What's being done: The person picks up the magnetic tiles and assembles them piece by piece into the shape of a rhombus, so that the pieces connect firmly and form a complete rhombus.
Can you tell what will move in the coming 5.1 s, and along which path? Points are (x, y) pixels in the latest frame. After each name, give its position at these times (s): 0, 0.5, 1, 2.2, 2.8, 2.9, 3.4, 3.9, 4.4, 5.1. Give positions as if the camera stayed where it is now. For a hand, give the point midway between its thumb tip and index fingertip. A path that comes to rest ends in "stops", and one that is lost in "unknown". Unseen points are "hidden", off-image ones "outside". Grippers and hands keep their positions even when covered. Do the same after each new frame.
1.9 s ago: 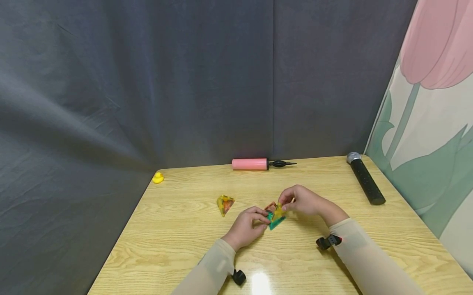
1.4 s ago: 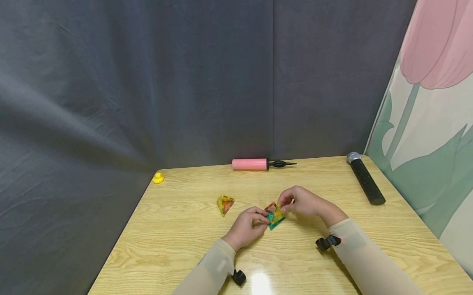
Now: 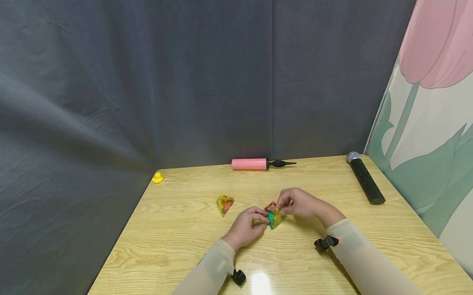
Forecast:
left hand: (274, 224) (275, 225) (274, 225) (274, 225) (274, 225) (274, 225) (274, 225) (274, 224) (267, 211) (237, 191)

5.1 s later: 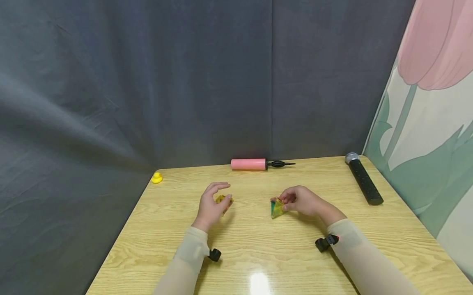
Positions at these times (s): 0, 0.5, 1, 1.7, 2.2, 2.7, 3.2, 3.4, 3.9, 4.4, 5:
yellow and red magnetic tile pyramid: (223, 201) (223, 201) (224, 204) (224, 204) (225, 204) (227, 205) (233, 208) (235, 209) (240, 210) (243, 211) (248, 213)
left hand: (236, 191) (225, 192) (228, 198) (228, 200) (228, 202) (232, 204) (236, 206) (239, 206) (243, 208) (246, 208) (250, 209)

